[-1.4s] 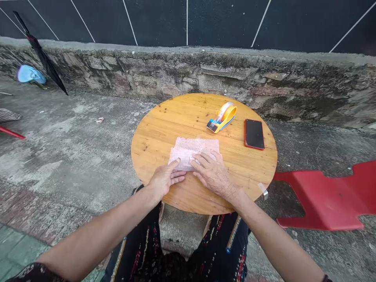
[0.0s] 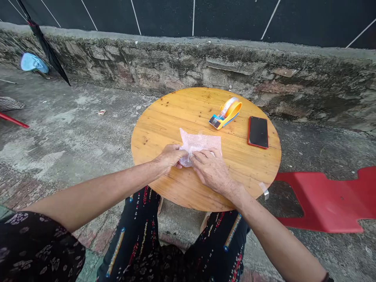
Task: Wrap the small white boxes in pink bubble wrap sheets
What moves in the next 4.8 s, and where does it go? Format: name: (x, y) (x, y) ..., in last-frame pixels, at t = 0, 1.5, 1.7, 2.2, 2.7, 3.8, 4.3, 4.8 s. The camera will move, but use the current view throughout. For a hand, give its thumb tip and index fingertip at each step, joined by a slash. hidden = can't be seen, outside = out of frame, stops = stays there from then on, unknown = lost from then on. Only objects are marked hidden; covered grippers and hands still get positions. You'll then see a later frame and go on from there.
pink bubble wrap sheet around a small white box: (198, 149) (202, 149) (201, 149) (202, 148) (202, 146) (206, 151) stops
left hand: (188, 156)/(189, 154) (192, 156)/(197, 156) (192, 157)/(199, 158) (186, 155)/(192, 154) (190, 163)/(196, 155) (192, 163)/(198, 158) stops
right hand: (196, 166)/(190, 159) (208, 165)/(196, 156) (207, 163)/(194, 157) (202, 164)/(197, 165) (202, 163)/(196, 163) (221, 168)/(223, 160) (217, 169)/(219, 165) (219, 165)/(222, 166)

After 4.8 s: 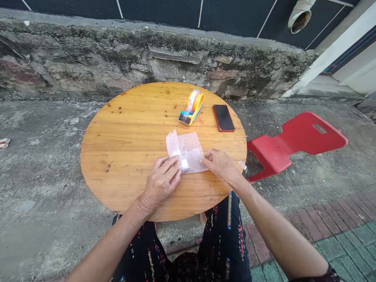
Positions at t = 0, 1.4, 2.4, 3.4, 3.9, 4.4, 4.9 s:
pink bubble wrap sheet around a small white box: (186, 153) (188, 153) (182, 150) (180, 150) stops
right hand: (203, 160)/(206, 160) (199, 161)/(197, 161) (185, 156)/(189, 159) (187, 163)/(180, 165) (186, 163)/(181, 168) (189, 163)/(180, 161) (188, 149)/(183, 151)

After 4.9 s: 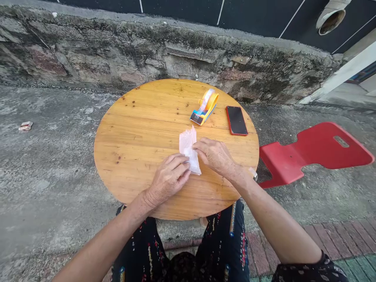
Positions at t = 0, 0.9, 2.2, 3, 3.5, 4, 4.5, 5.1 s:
pink bubble wrap sheet around a small white box: (189, 151) (188, 151) (189, 150) (190, 150) (193, 158) stops
left hand: (188, 170)/(191, 168) (188, 170)/(191, 168) (187, 172)/(193, 169) (187, 168)/(196, 165) (191, 187)/(201, 174) (191, 179)/(198, 177) stops
right hand: (199, 149)/(193, 151) (192, 151)/(188, 154) (195, 170)/(191, 169) (194, 167)/(195, 164) (197, 179)/(197, 176) (205, 172)/(200, 170) (201, 167)/(191, 162) (198, 167)/(190, 166)

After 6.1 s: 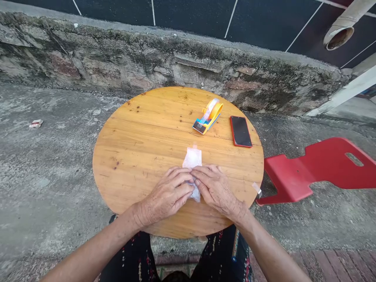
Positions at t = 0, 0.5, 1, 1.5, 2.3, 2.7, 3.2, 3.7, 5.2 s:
right hand: (197, 181)/(189, 177) (196, 179)/(189, 174) (193, 173)/(185, 174) (199, 155)/(190, 145) (196, 153)/(191, 151) (196, 160)/(193, 160) (198, 166)/(195, 164) (197, 158)/(201, 156) (189, 161)/(195, 163)

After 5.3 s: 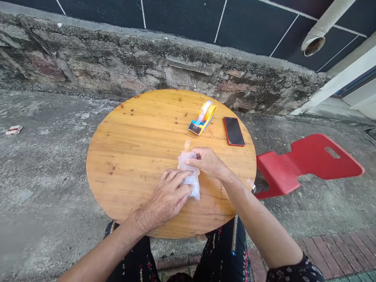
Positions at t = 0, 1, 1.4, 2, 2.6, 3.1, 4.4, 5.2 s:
pink bubble wrap sheet around a small white box: (190, 174) (190, 180) stops
left hand: (187, 191)/(191, 192) (184, 189)/(192, 184) (185, 189)/(191, 186) (184, 196)/(190, 190) (184, 191)/(186, 169) (187, 192)/(188, 183) (185, 193)/(192, 191) (185, 194)/(191, 193)
right hand: (186, 162)/(192, 163) (189, 177)/(190, 179) (192, 185)/(191, 184) (190, 194)/(189, 184) (190, 194)/(189, 186) (192, 191)/(188, 185) (196, 192)/(189, 185) (198, 190)/(191, 187)

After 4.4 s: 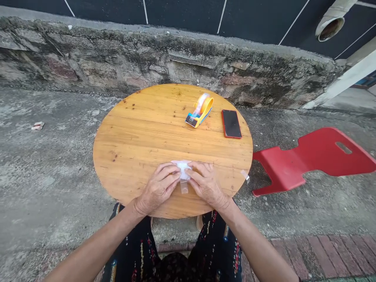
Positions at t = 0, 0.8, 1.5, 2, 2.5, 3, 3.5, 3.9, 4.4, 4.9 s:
left hand: (177, 179)/(183, 177) (178, 179)/(183, 178) (177, 179)/(184, 178) (174, 179)/(183, 179) (172, 180)/(183, 180) (180, 181)/(182, 182) (183, 179)/(180, 182) (181, 180)/(180, 181) (180, 179)/(178, 183) (179, 179)/(176, 183)
right hand: (189, 179)/(183, 172) (191, 177)/(184, 174) (198, 182)/(184, 175) (197, 182)/(185, 176) (199, 183)/(184, 175) (194, 185)/(183, 176) (196, 185)/(183, 175) (197, 189)/(188, 179) (186, 189)/(183, 186) (183, 187)/(182, 187)

